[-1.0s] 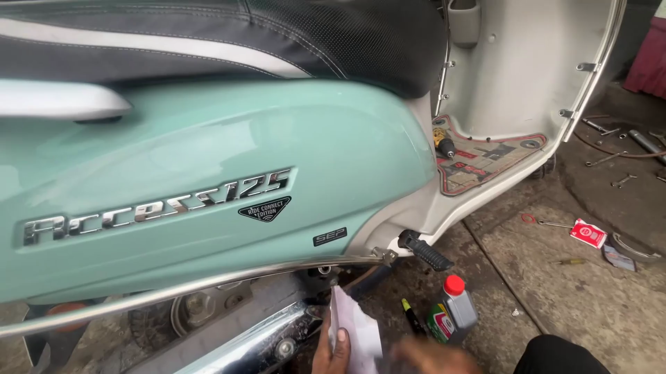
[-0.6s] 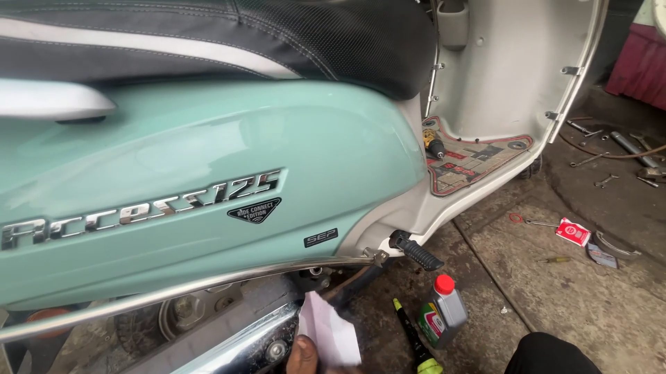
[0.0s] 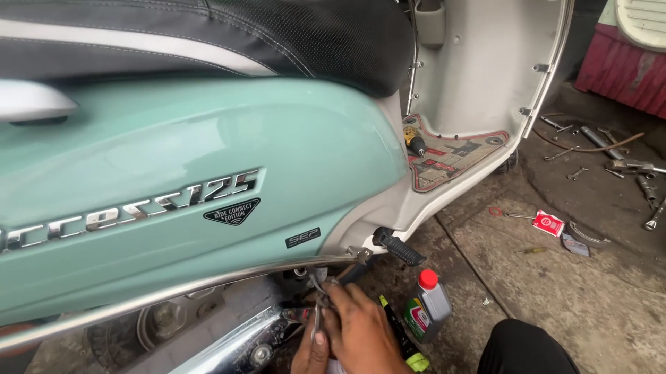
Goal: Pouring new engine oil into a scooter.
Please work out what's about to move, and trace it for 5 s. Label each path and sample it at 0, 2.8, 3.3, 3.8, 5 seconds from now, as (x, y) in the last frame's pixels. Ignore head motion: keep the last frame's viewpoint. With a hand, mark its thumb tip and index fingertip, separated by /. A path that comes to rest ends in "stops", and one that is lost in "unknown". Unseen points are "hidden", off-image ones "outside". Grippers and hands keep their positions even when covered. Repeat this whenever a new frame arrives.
folded pale pink paper: (321, 306) hidden (395, 349) (355, 356) hidden
grey cloth rag: hidden hidden hidden (433, 326) (418, 337)

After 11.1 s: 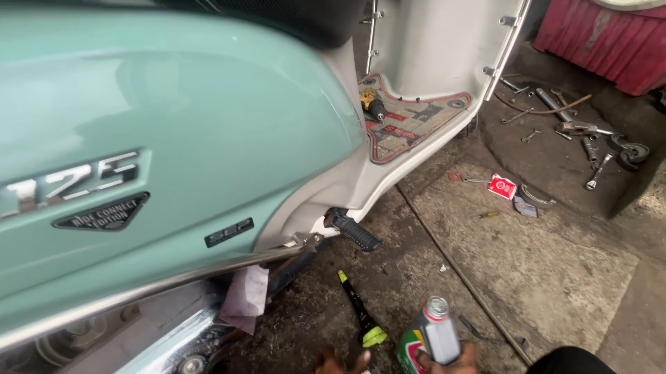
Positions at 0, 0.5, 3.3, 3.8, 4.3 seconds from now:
folded pale pink paper: (245, 297) (245, 297) (234, 278) (237, 278) (232, 303)
grey engine oil bottle: (430, 340) (424, 366) hidden hidden (364, 328)
red bottle cap: (339, 364) outside stops
left hand: (367, 339)/(337, 345) (439, 360)/(424, 339) (215, 297)/(211, 294) (210, 296)/(208, 278) (217, 338)/(204, 277)
right hand: (425, 362)/(450, 349) (448, 364)/(461, 362) unknown

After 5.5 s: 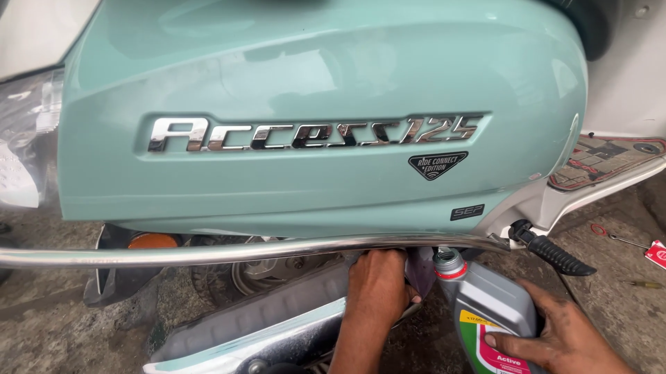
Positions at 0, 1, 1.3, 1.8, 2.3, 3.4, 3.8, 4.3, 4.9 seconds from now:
grey engine oil bottle: (493, 320) (506, 316) (509, 319) (508, 321) (514, 324) (529, 329) (525, 335) stops
left hand: (417, 299)/(401, 265) (418, 301)/(402, 274) (417, 299)/(404, 274) (417, 297)/(407, 267) (417, 288)/(413, 268) (396, 270)/(409, 262) (399, 266)/(410, 259) (407, 264)/(412, 262) (408, 263)/(410, 260)
right hand: (497, 338)/(509, 292) (504, 332)/(517, 278) (506, 333)/(518, 284) (503, 336)/(518, 285) (504, 335)/(522, 284) (509, 328)/(518, 283) (505, 335)/(521, 282) (505, 335)/(521, 273) (508, 342)/(512, 283)

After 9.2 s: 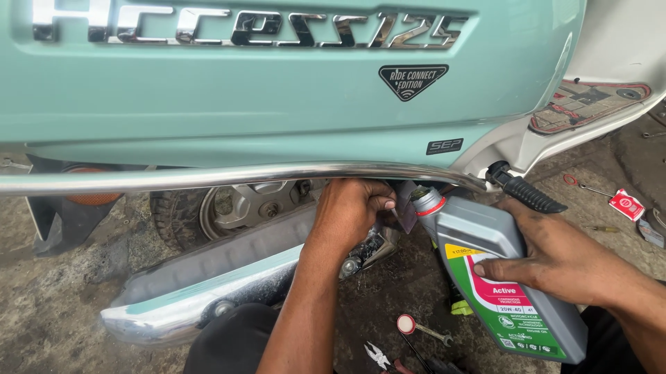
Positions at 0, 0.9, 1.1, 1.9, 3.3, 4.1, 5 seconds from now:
grey engine oil bottle: (497, 274) (493, 275) (493, 275) (496, 277) (477, 288) (485, 268) (483, 275)
right hand: (479, 269)/(492, 215) (474, 269)/(491, 203) (472, 268)/(491, 204) (474, 270)/(489, 203) (459, 282)/(477, 227) (467, 273)/(470, 207) (458, 268)/(454, 213)

